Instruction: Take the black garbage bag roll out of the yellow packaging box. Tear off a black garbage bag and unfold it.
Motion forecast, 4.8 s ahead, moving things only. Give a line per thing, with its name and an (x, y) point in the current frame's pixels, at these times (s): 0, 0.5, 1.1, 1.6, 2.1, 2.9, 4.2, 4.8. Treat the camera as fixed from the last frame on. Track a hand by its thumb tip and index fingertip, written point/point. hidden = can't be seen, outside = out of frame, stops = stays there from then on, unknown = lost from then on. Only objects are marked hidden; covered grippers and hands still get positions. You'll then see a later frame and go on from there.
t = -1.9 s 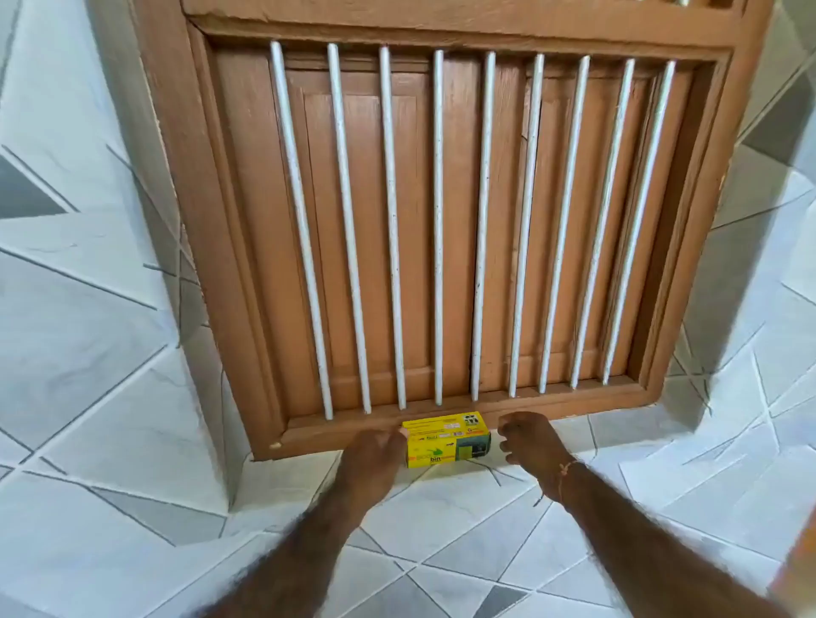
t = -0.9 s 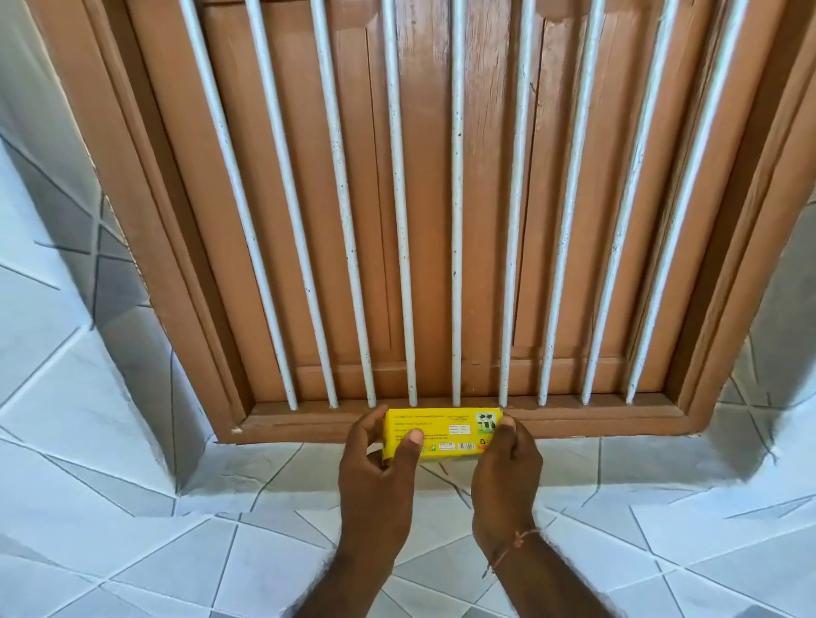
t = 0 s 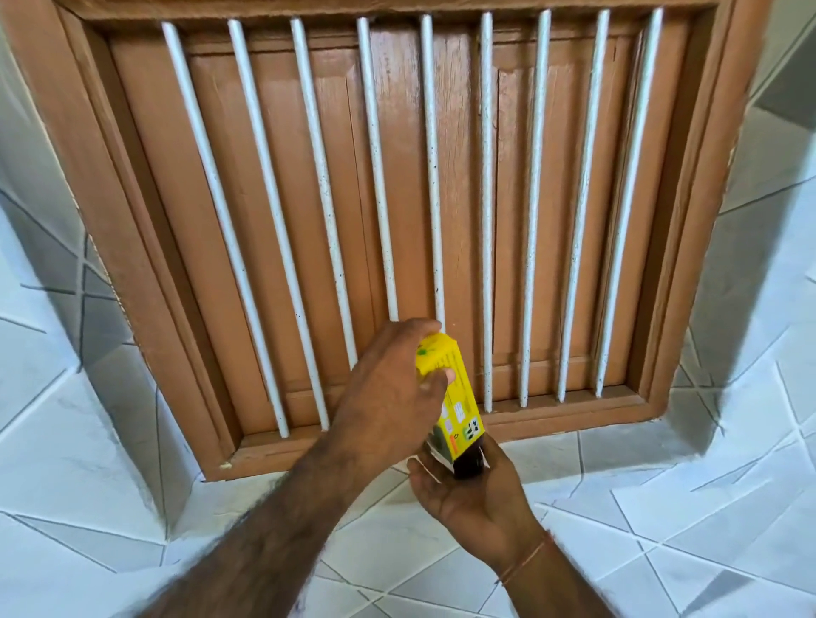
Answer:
yellow packaging box: (449, 398) (324, 476) (336, 474) stops
black garbage bag roll: (468, 460) (489, 439) (435, 486) (458, 498) (594, 536) outside outside (561, 607)
black garbage bag: hidden hidden hidden (404, 468) (383, 502) outside outside outside
left hand: (445, 362)/(439, 314) (299, 463)/(290, 466) (437, 461)/(442, 442) (367, 420)/(385, 435) (224, 458)/(207, 466) (394, 580)/outside outside outside
right hand: (469, 430)/(433, 434) (514, 418)/(507, 420) (432, 434)/(437, 434) (439, 464)/(421, 464) (558, 485)/(529, 479) outside/(542, 582) (477, 561)/(488, 552) (532, 499)/(531, 536)

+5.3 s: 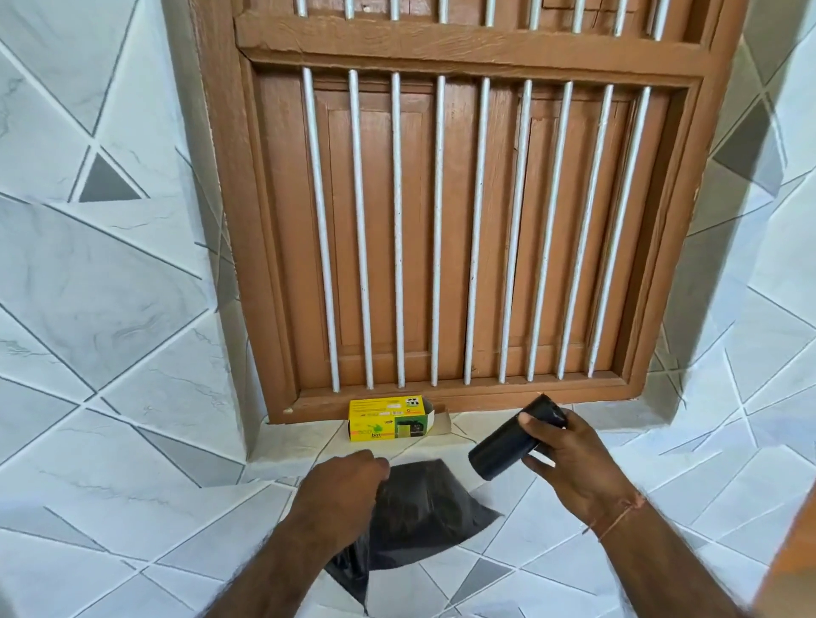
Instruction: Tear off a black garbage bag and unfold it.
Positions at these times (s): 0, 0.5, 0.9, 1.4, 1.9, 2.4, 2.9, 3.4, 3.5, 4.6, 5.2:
yellow packaging box: (389, 418) (375, 412) (360, 419) (397, 387) (400, 380) (394, 382) (397, 384) (399, 388) (400, 388) (412, 387) (429, 408)
black garbage bag roll: (516, 437) (480, 381) (461, 371) (449, 363) (429, 362) (405, 370) hidden hidden hidden hidden hidden
black garbage bag: (414, 516) (449, 470) (429, 468) (416, 443) (416, 436) (411, 433) (402, 444) (404, 450) (406, 451) (410, 453) (410, 467)
left hand: (375, 494)/(386, 477) (433, 425)/(433, 402) (418, 426)/(415, 397) (419, 398)/(408, 357) (421, 389)/(413, 351) (415, 386)/(399, 352) (404, 394)/(400, 347) (406, 396)/(397, 352) (408, 396)/(400, 353) (421, 395)/(409, 353) (407, 400)/(391, 378)
right hand: (520, 419)/(527, 409) (486, 373)/(492, 366) (471, 365)/(474, 358) (454, 353)/(462, 346) (419, 361)/(430, 343) (408, 377)/(403, 371) (409, 377)/(415, 360) (409, 377)/(407, 376) (410, 380)/(407, 376) (425, 387)/(421, 380) (461, 389)/(467, 399)

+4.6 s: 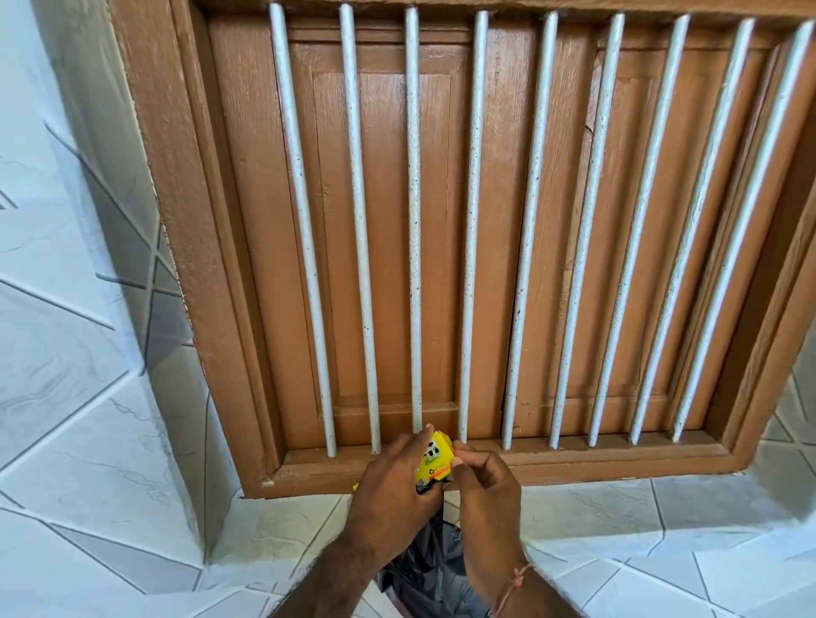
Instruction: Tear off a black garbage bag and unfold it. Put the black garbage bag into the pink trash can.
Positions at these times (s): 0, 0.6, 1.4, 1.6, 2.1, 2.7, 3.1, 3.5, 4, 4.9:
yellow packaging box: (433, 461) (458, 490) (464, 505) stops
black garbage bag: (431, 570) (430, 591) (433, 521) (350, 535) outside hidden hidden hidden hidden hidden
left hand: (447, 475)/(430, 413) (426, 482)/(406, 447) (367, 415)/(391, 445) (239, 359)/(276, 377) outside unknown
right hand: (452, 462)/(446, 453) (500, 462)/(509, 478) outside outside outside unknown

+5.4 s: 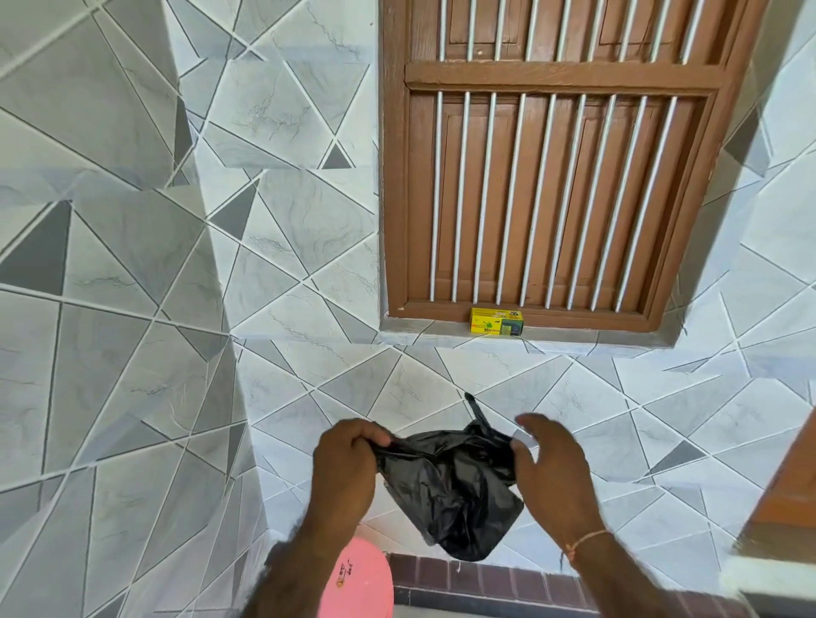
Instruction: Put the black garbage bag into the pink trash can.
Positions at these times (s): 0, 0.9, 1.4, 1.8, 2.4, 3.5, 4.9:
black garbage bag: (453, 487) (421, 513) (453, 518) (397, 558) (440, 525) (455, 482) (429, 545)
left hand: (355, 446)/(388, 439) (332, 474)/(329, 479) (336, 479)/(356, 466) (376, 434)/(403, 421) (334, 524)/(340, 509) (358, 524)/(368, 516) (311, 503)/(317, 469)
right hand: (516, 441)/(509, 428) (503, 484)/(481, 478) (564, 510)/(558, 477) (415, 516)/(410, 477) (537, 506)/(521, 478) (557, 470)/(548, 433) (546, 485)/(535, 469)

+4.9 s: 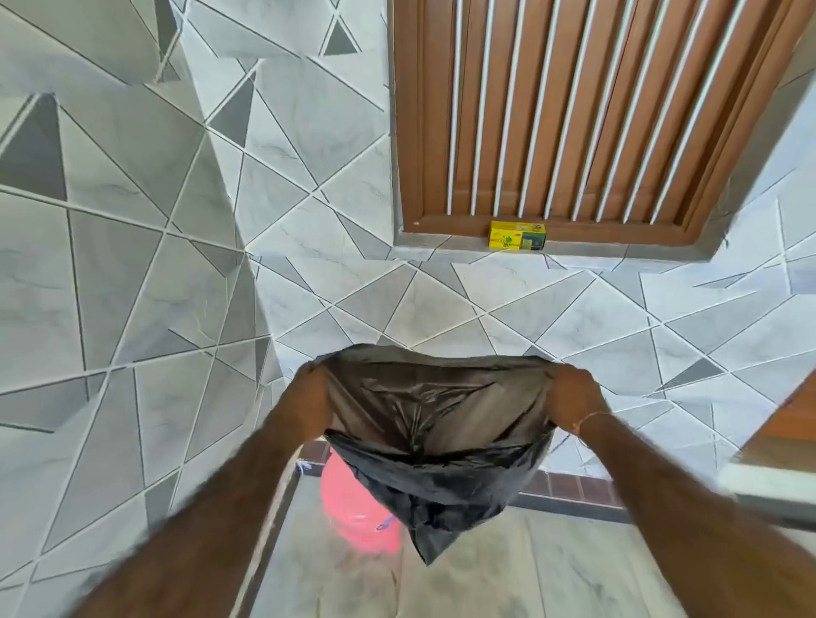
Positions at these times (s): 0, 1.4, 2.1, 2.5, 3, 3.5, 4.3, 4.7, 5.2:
black garbage bag: (436, 440) (446, 509) (393, 511) (320, 401) (303, 389) (296, 403) (328, 421) (345, 417) (351, 435)
left hand: (325, 402)/(330, 373) (327, 490)/(313, 479) (305, 495)/(288, 505) (242, 402)/(221, 396) (233, 420)/(217, 395) (226, 400)/(229, 400) (277, 442)/(272, 438) (301, 442)/(303, 437) (317, 446)/(325, 439)
right hand: (552, 391)/(542, 377) (558, 484)/(555, 481) (471, 448)/(463, 447) (409, 374)/(405, 363) (379, 388)/(374, 355) (354, 367)/(353, 336) (372, 385)/(369, 361) (383, 401)/(372, 385) (377, 420)/(372, 410)

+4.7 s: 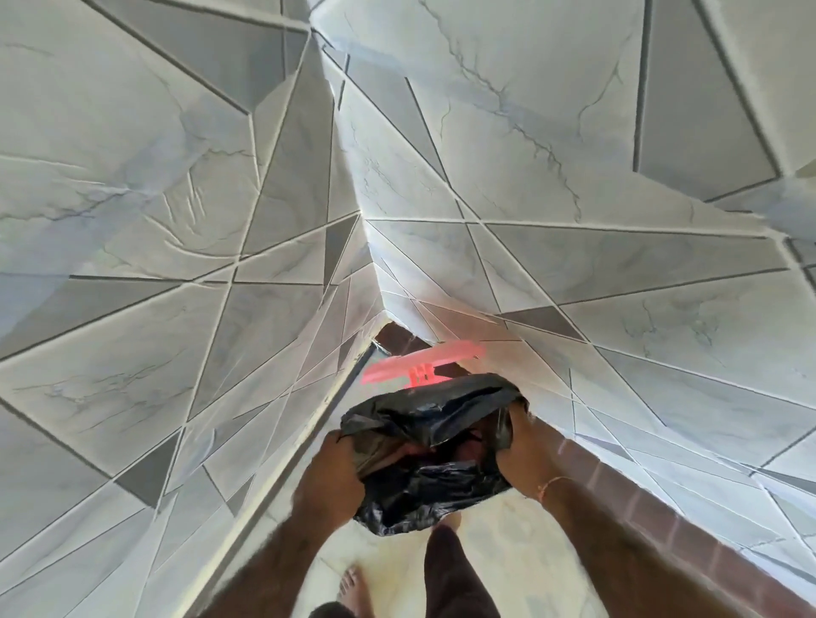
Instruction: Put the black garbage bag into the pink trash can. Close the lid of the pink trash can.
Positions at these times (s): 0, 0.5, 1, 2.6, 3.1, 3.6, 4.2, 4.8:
black garbage bag: (427, 452) (428, 435) (424, 414) (432, 431) (437, 436) (433, 426) (435, 431) (428, 426)
left hand: (344, 474)/(354, 449) (377, 441)/(393, 429) (375, 438)/(390, 407) unknown
right hand: (504, 453)/(495, 399) (480, 432)/(478, 400) (469, 429)/(471, 399) (495, 392)/(497, 397) (469, 377)/(475, 389) (477, 385)/(475, 393) (499, 439)/(483, 445) (519, 358)/(494, 366)

